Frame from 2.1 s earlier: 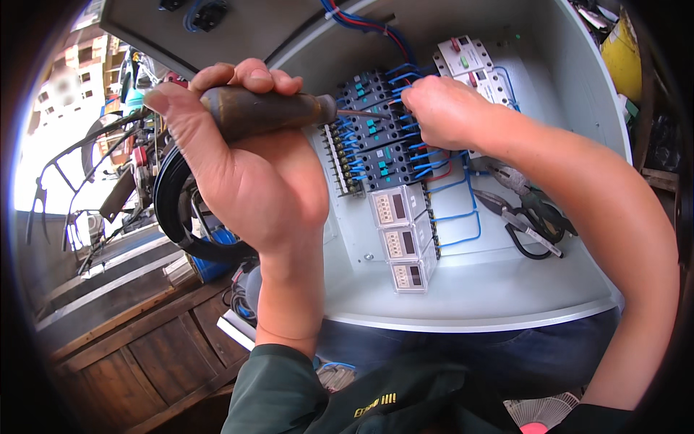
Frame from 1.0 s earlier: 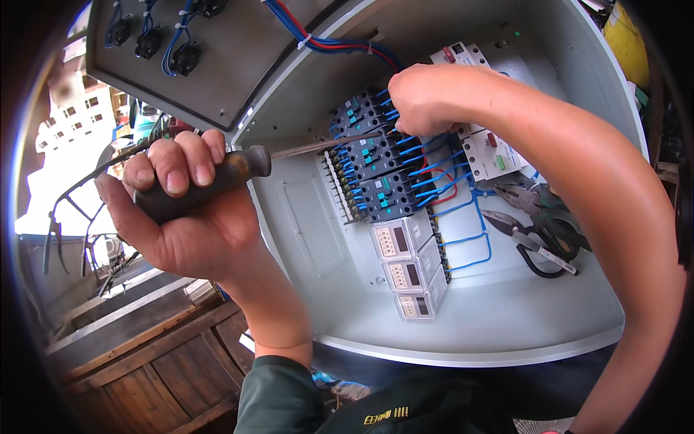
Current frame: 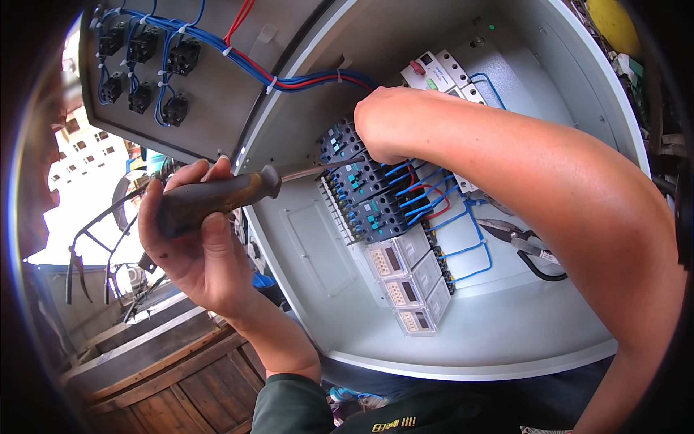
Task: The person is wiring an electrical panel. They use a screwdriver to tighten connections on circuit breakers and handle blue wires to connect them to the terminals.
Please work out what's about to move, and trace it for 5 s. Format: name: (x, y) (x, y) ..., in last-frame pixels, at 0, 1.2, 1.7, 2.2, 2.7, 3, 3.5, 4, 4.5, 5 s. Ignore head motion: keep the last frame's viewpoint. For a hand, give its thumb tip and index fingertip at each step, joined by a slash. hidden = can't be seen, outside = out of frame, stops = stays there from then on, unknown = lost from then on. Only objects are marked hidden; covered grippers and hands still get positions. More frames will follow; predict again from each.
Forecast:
dark-handled screwdriver: (260, 184) (262, 181) (255, 184) (257, 180) (258, 189) (251, 182) (224, 196) (222, 215) (216, 233) (238, 206)
left hand: (210, 220)/(143, 181) (199, 223)/(142, 180) (194, 219)/(141, 181) (203, 206)/(151, 173) (203, 199)/(162, 179) (189, 223)/(150, 177) (167, 243)/(136, 167) (108, 179)/(164, 177) (117, 172)/(169, 191) (150, 166)/(188, 175)
right hand: (393, 146)/(386, 141) (399, 158)/(382, 143) (399, 157)/(384, 144) (397, 145)/(390, 139) (402, 147)/(391, 147) (404, 150)/(395, 147) (397, 140)/(396, 139) (402, 134)/(404, 136) stops

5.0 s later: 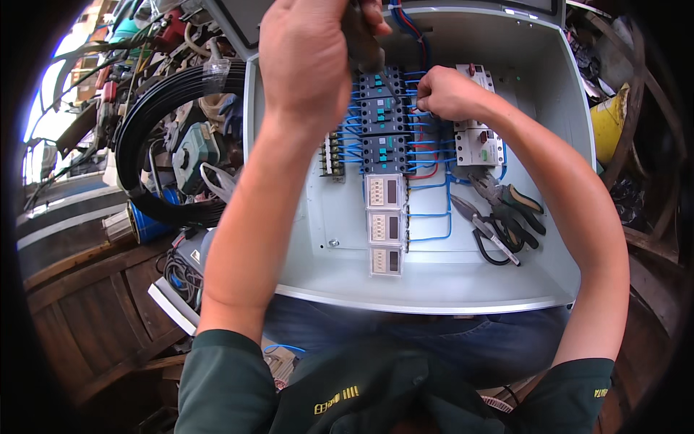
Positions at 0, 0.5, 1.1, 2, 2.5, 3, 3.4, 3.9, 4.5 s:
dark-handled screwdriver: (369, 54) (387, 70) (522, 71) (629, 229) (626, 241) (614, 240) (611, 238) (607, 251) (604, 246)
left hand: outside outside/(363, 4) unknown
right hand: (422, 104)/(420, 105) (426, 103)/(419, 103) (368, 71)/outside (656, 167)/(637, 173) (658, 179)/(641, 185) (649, 171)/(632, 182) (646, 164)/(629, 180) (646, 178)/(627, 191) (641, 170)/(623, 189)

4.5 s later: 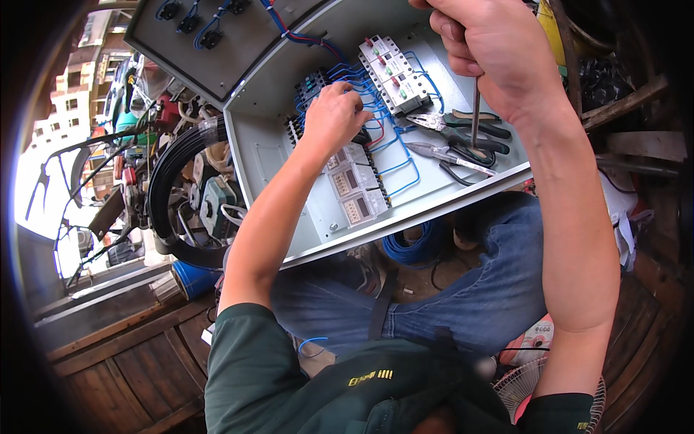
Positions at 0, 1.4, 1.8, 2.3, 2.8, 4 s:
dark-handled screwdriver: (478, 63) (479, 62) (481, 60) (480, 60) (494, 56) hidden
left hand: (370, 116)/(358, 109) (378, 158)/(379, 154) (379, 164)/(384, 140) (375, 166)/(374, 147) (377, 166)/(391, 147) (244, 213)/(244, 192)
right hand: outside/(425, 9) outside/(424, 6) outside/(428, 6) outside/(424, 5) outside/(450, 2) unknown

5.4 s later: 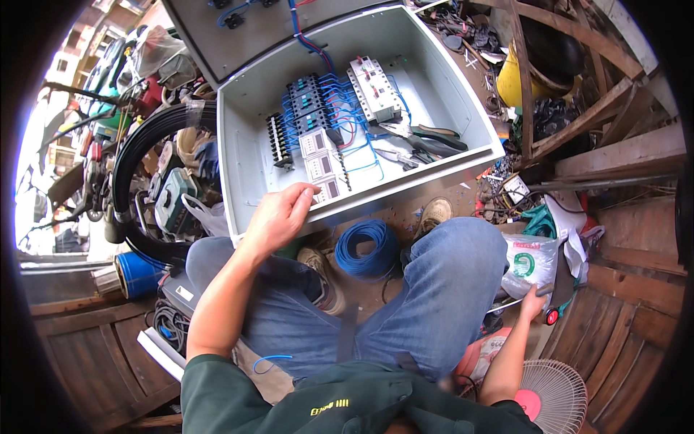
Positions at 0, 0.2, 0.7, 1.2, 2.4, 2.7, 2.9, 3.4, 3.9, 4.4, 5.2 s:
short piece of blue wire: (269, 357) (269, 357) (269, 357) (269, 357) (269, 357) (302, 352) (243, 348) (115, 337) (164, 310) (268, 254) (226, 279)
left hand: (311, 192)/(314, 192) (313, 191)/(316, 189) (329, 220)/(305, 213) (302, 225)/(282, 211) (257, 355)/(254, 342) (290, 360)/(287, 353) (241, 353)/(238, 350) unknown
right hand: (535, 283)/(540, 292) (523, 293)/(525, 304) (520, 290)/(526, 297) (551, 159)/(546, 156) (365, 262)/(369, 259) (348, 256)/(351, 254) (334, 270)/(334, 268) (460, 226)/(458, 191) (528, 281)/(523, 280) (433, 267)/(450, 270) (429, 294)/(440, 293)

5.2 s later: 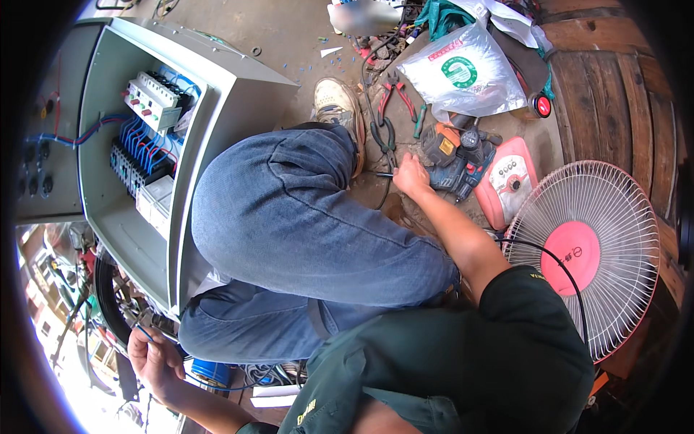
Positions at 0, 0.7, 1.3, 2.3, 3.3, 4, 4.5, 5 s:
short piece of blue wire: (173, 366) (187, 368) (182, 332) (170, 324) stops
left hand: (149, 346)/(156, 340) (156, 324)/(169, 321) (153, 273)/(165, 269) (151, 284)/(162, 281) stops
right hand: (396, 172)/(407, 161) (379, 82)/(377, 82) (231, 374)/(225, 363) (281, 335)/(283, 325) (281, 345)/(280, 336) (280, 339)/(281, 328) stops

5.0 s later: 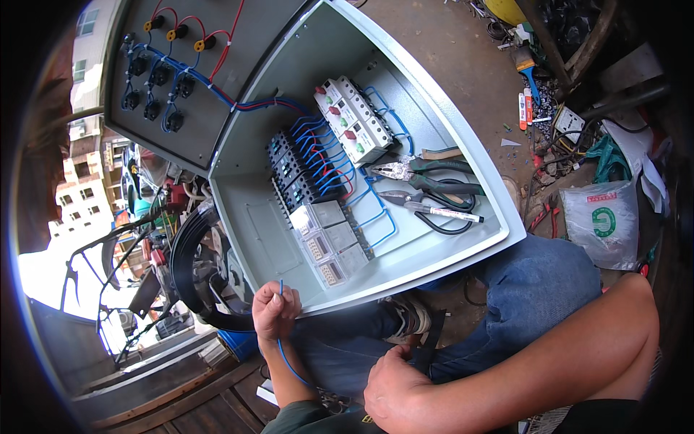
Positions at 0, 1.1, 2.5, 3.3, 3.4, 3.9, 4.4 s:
left hand: (274, 298)/(287, 300) (275, 298)/(287, 300) (304, 290)/(313, 297) (307, 287)/(315, 295) (307, 286)/(315, 294) (312, 286)/(319, 292) (313, 284)/(321, 292)
right hand: (395, 406)/(393, 393) (399, 410)/(393, 394) (394, 95)/(407, 81) (414, 96)/(396, 84) (419, 99)/(394, 87) (419, 100)/(393, 92) (422, 99)/(400, 93)

